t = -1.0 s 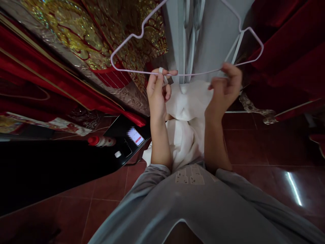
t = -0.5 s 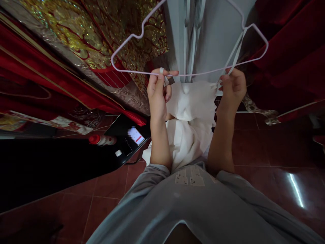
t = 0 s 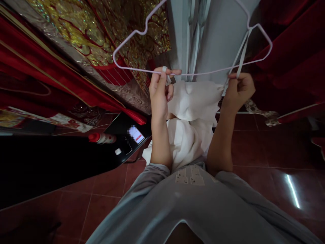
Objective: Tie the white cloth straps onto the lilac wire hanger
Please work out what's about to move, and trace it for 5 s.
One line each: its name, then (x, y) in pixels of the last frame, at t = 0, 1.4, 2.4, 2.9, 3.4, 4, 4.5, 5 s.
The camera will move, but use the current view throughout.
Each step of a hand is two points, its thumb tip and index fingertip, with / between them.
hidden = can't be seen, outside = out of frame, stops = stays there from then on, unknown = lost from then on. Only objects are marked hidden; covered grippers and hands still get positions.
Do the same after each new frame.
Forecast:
lilac wire hanger: (192, 74) (196, 73) (193, 73) (192, 74) (194, 75) (193, 73) (203, 69) (201, 70)
left hand: (164, 73)/(169, 76) (164, 70)/(169, 74) (137, 70)/(128, 63) (137, 48)/(139, 36) (142, 29)/(147, 48) (115, 49)/(124, 41) (122, 47)/(117, 35) (121, 45)/(129, 44)
right hand: (233, 82)/(230, 79) (267, 53)/(272, 47) (212, 72)/(210, 60) (212, 74)/(210, 64) (209, 76)/(208, 69) (204, 80)/(209, 54) (287, 57)/(299, 38) (295, 47)/outside

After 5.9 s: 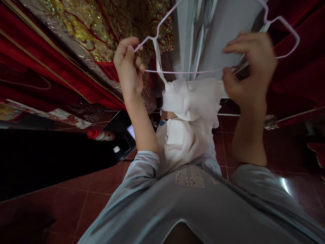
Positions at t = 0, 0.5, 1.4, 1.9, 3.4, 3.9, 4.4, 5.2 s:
lilac wire hanger: (208, 71) (203, 75) (205, 76) (208, 76) (198, 75) (202, 75) (200, 76) (194, 70)
left hand: (130, 47)/(135, 44) (134, 49)/(133, 53) (153, 51)/(146, 41) (162, 61)/(166, 60) (143, 28)/(151, 28) (128, 62)/(126, 60) (123, 76)/(137, 89) (150, 63)/(159, 67)
right hand: (224, 75)/(221, 54) (194, 87)/(190, 76) (193, 88)/(190, 78) (195, 87)/(192, 78) (191, 87)/(187, 77) (195, 86)/(190, 77) (193, 86)/(188, 76) (226, 70)/(223, 60)

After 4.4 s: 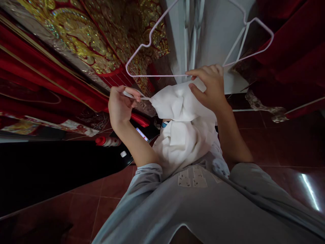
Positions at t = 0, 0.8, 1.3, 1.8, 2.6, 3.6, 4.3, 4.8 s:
lilac wire hanger: (196, 75) (189, 70) (189, 72) (194, 72) (207, 72) (205, 72) (194, 71) (197, 72)
white cloth garment with straps: (185, 123) (189, 122) (189, 121) (190, 121) (186, 123) (188, 123) (193, 119) (190, 120)
left hand: (122, 83)/(136, 95) (146, 68)/(154, 71) (146, 68)/(153, 71) (151, 70)/(158, 74) (135, 83)/(133, 75) (130, 58)/(137, 64) (122, 65)/(136, 73) (129, 66)/(139, 75)
right hand: (190, 86)/(185, 76) (221, 66)/(217, 56) (245, 29)/(241, 26) unknown

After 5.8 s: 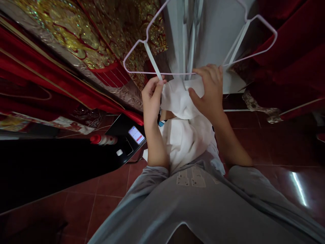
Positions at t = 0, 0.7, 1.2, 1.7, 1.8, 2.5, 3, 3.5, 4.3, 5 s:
lilac wire hanger: (197, 73) (197, 72) (187, 73) (188, 72) (188, 72) (192, 72) (200, 70) (196, 75) (201, 74) (201, 76)
left hand: (163, 80)/(166, 80) (119, 73)/(129, 66) (157, 69)/(166, 75) (164, 66)/(170, 67) (164, 66)/(170, 67) (163, 67)/(170, 71) (169, 73)/(177, 72) (148, 81)/(151, 72) (145, 55)/(134, 39) (129, 59)/(130, 56)
right hand: (190, 91)/(189, 73) (195, 88)/(191, 72) (215, 75)/(215, 62) (231, 60)/(236, 46) (230, 60)/(234, 48) (275, 34)/outside (208, 74)/(211, 56) (197, 72)/(197, 61) (202, 70)/(199, 62) (198, 75)/(197, 65)

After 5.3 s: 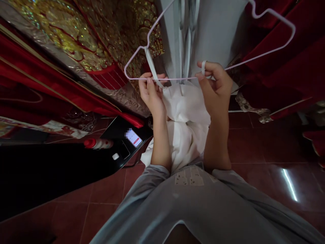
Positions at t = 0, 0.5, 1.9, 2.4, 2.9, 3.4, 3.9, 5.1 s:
lilac wire hanger: (203, 76) (199, 73) (199, 74) (198, 76) (193, 78) (192, 77) (185, 78) (188, 77)
left hand: (145, 73)/(150, 76) (142, 70)/(149, 78) (147, 77)/(150, 80) (146, 78)/(151, 80) (153, 73)/(156, 71) (92, 56)/(108, 38) (143, 72)/(152, 77) (148, 70)/(156, 79)
right hand: (199, 75)/(198, 66) (256, 75)/(269, 55) unknown

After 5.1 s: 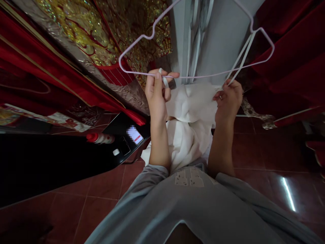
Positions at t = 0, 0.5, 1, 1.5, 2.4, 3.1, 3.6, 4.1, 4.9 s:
lilac wire hanger: (197, 77) (198, 77) (202, 77) (206, 76) (212, 75) (207, 76) (209, 77) (203, 72) (201, 74)
left hand: (157, 68)/(165, 77) (156, 70)/(163, 78) (158, 69)/(165, 78) (143, 81)/(147, 74) (154, 58)/(147, 45) (150, 49)/(142, 42) (140, 54)/(136, 48) (130, 63)/(137, 68) (132, 67)/(140, 72)
right hand: (225, 86)/(226, 83) (263, 39)/(254, 27) unknown

